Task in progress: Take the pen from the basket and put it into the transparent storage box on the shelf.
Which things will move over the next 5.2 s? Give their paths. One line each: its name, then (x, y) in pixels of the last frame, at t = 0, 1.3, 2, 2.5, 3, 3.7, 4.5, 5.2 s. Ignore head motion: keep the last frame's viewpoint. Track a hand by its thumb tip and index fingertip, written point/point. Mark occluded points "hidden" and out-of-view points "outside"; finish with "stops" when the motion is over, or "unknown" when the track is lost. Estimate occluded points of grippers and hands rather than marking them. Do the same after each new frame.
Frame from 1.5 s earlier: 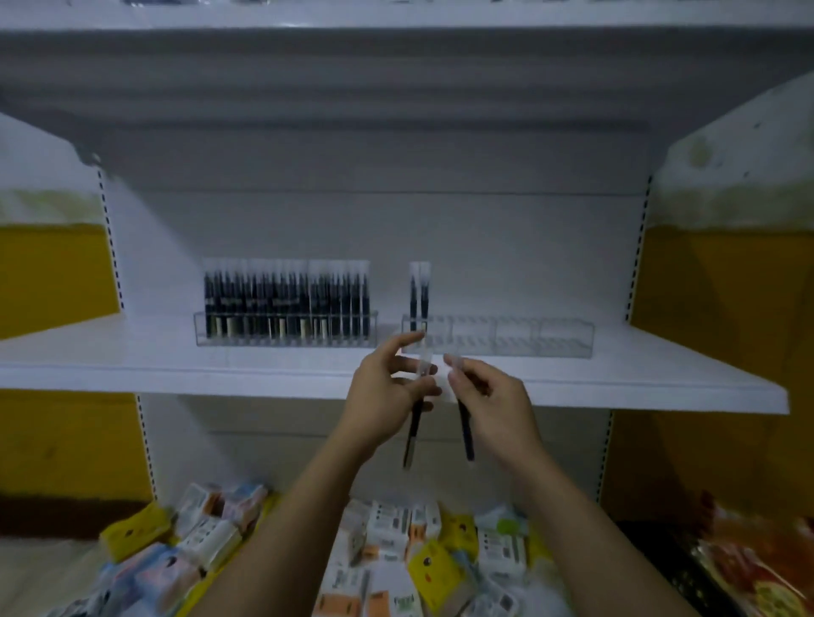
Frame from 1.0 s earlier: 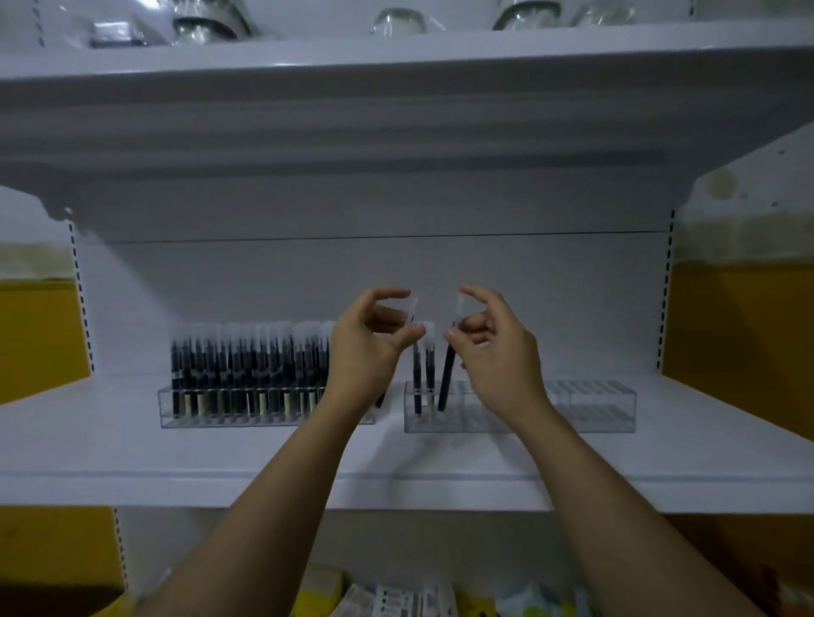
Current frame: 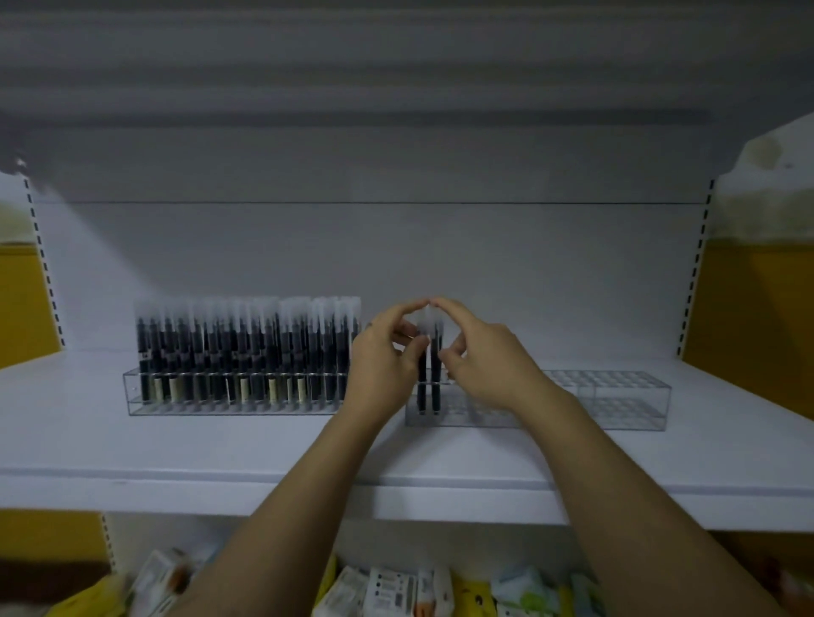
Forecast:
black pen with cream end: hidden hidden hidden hidden hidden outside outside (468, 414)
black pen with clear cap: hidden hidden hidden hidden hidden outside outside (512, 417)
left hand: (423, 338)/(428, 303) outside outside outside outside outside outside (475, 361)/(475, 329)
right hand: (439, 346)/(428, 289) outside outside outside outside outside outside (523, 371)/(534, 313)

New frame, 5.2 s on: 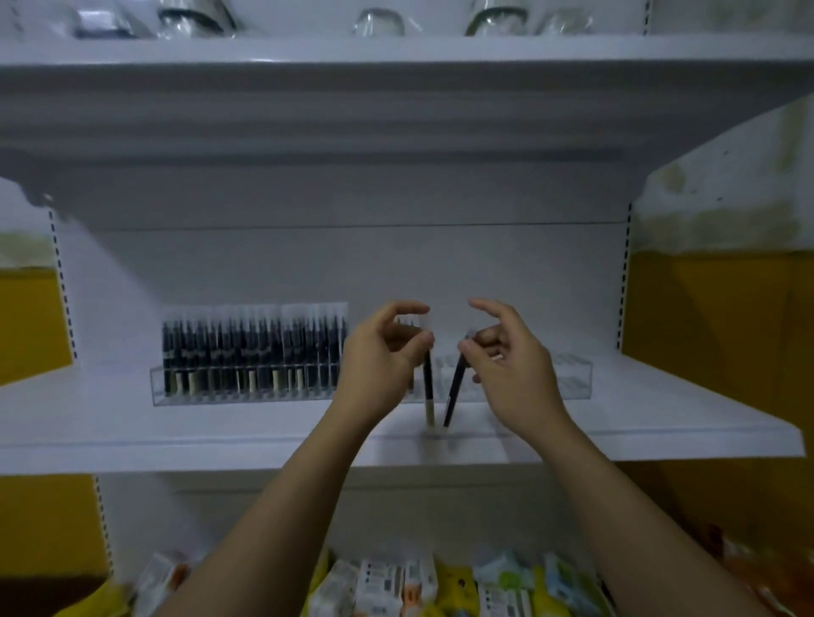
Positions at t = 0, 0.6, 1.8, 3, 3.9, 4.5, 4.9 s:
black pen with cream end: (427, 373) (425, 304) (421, 341) stops
black pen with clear cap: (459, 374) (447, 306) (432, 341) stops
left hand: (430, 332)/(429, 310) (432, 274)/(427, 260) (425, 313)/(421, 294) outside outside outside outside
right hand: (464, 339)/(469, 298) (450, 280)/(460, 256) (434, 335)/(432, 287) outside outside outside outside

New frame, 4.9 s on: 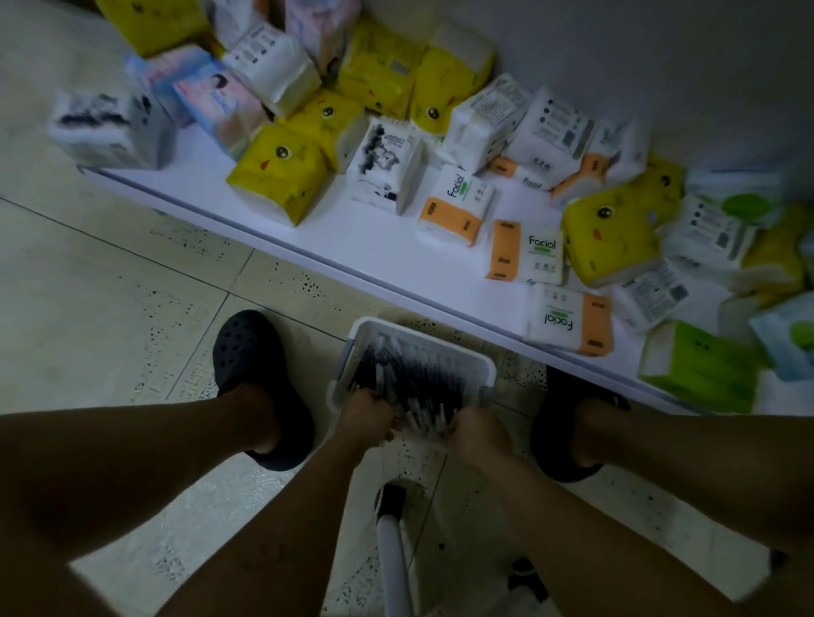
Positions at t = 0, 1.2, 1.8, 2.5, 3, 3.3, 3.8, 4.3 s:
black pen with clear cap: (380, 394) (510, 219) hidden hidden hidden hidden hidden hidden
left hand: (389, 405)/(398, 408) (763, 143)/(738, 164) unknown
right hand: (455, 433)/(454, 444) outside unknown

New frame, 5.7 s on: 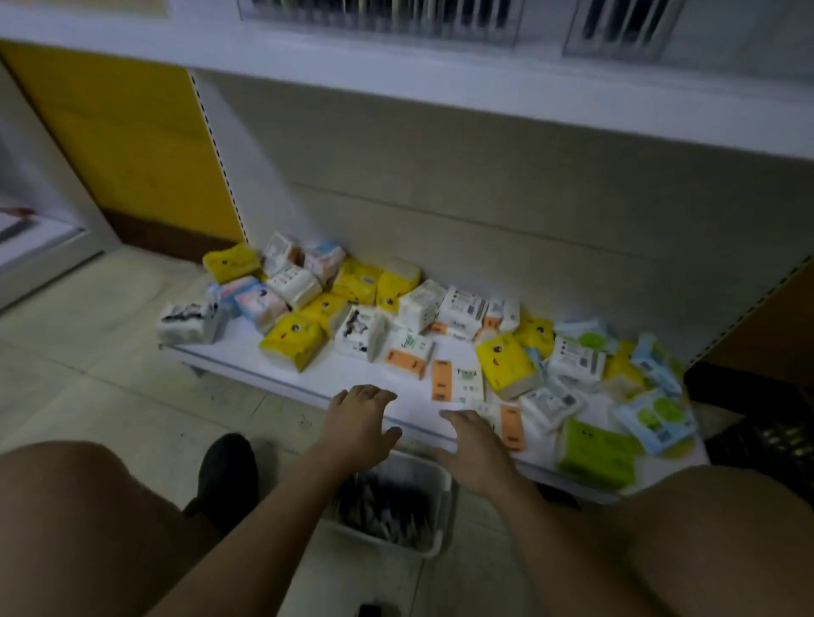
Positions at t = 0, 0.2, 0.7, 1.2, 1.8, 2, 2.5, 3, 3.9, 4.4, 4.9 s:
black pen with clear cap: hidden hidden hidden hidden (364, 499) (358, 500) (356, 508) (349, 495) (378, 417) (445, 301) (645, 25)
black pen with cream end: hidden hidden hidden hidden hidden hidden hidden hidden (414, 452) (468, 297) outside
left hand: (404, 424)/(396, 386) (378, 468)/(368, 449) (368, 495)/(361, 507) (371, 493)/(356, 501) (375, 508)/(364, 501) (373, 501)/(369, 501) (353, 491)/(356, 494) (352, 472)/(358, 479) (382, 397)/(382, 403) (453, 242)/(460, 211) outside
right hand: (430, 447)/(440, 408) (430, 500)/(423, 477) (404, 497)/(409, 491) (392, 517)/(397, 514) (409, 521)/(408, 523) (400, 523)/(404, 522) (391, 533)/(396, 544) (392, 521)/(399, 508) (401, 425)/(404, 405) (459, 265)/(469, 213) outside

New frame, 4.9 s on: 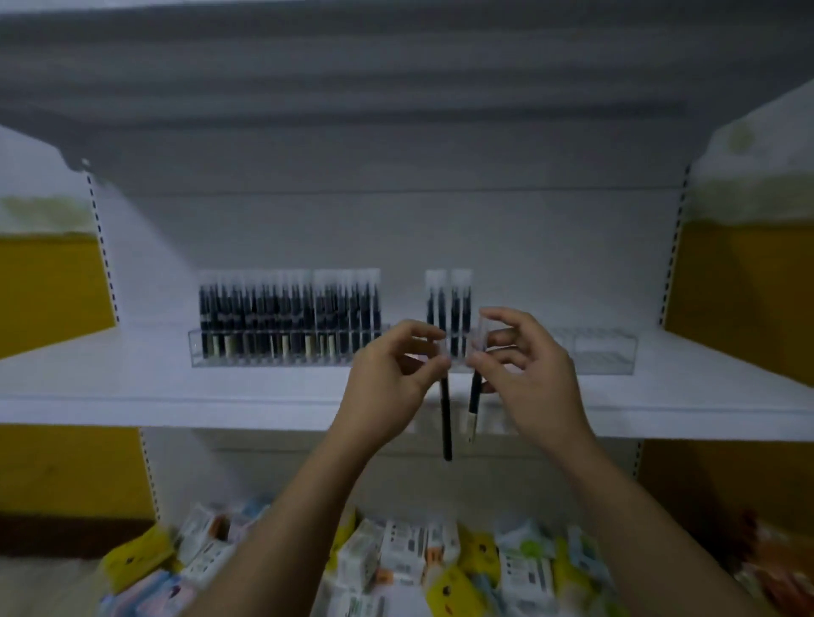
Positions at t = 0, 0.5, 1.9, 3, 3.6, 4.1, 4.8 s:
black pen with clear cap: (445, 399) (462, 281) (456, 315) stops
black pen with cream end: (477, 382) (495, 277) (468, 316) stops
left hand: (450, 356)/(447, 337) (470, 246)/(468, 230) (462, 282)/(462, 268) outside outside outside outside
right hand: (469, 352)/(478, 313) (493, 251)/(508, 219) (477, 329)/(479, 252) outside/(401, 609) outside outside outside

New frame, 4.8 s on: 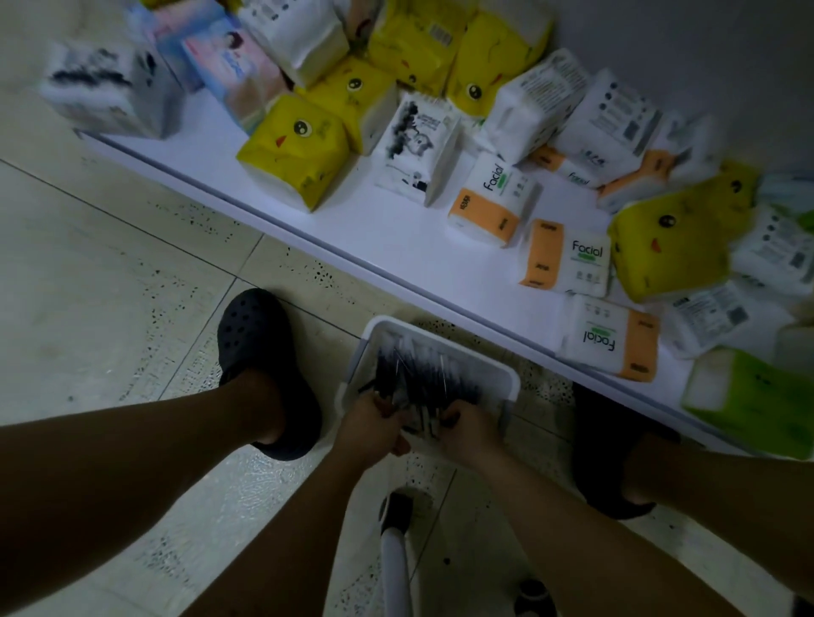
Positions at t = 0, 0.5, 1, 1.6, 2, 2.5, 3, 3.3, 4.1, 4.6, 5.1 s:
black pen with cream end: (398, 397) (413, 392) (446, 377) (671, 330) hidden hidden hidden hidden hidden hidden hidden
black pen with cream end: hidden hidden (491, 395) (766, 357) hidden hidden hidden hidden hidden hidden hidden
left hand: (406, 410)/(405, 414) (403, 402)/(409, 419) (456, 376)/(455, 391) outside unknown
right hand: (443, 432)/(442, 430) (447, 407)/(447, 414) (480, 435)/(477, 395) outside/(796, 401) unknown

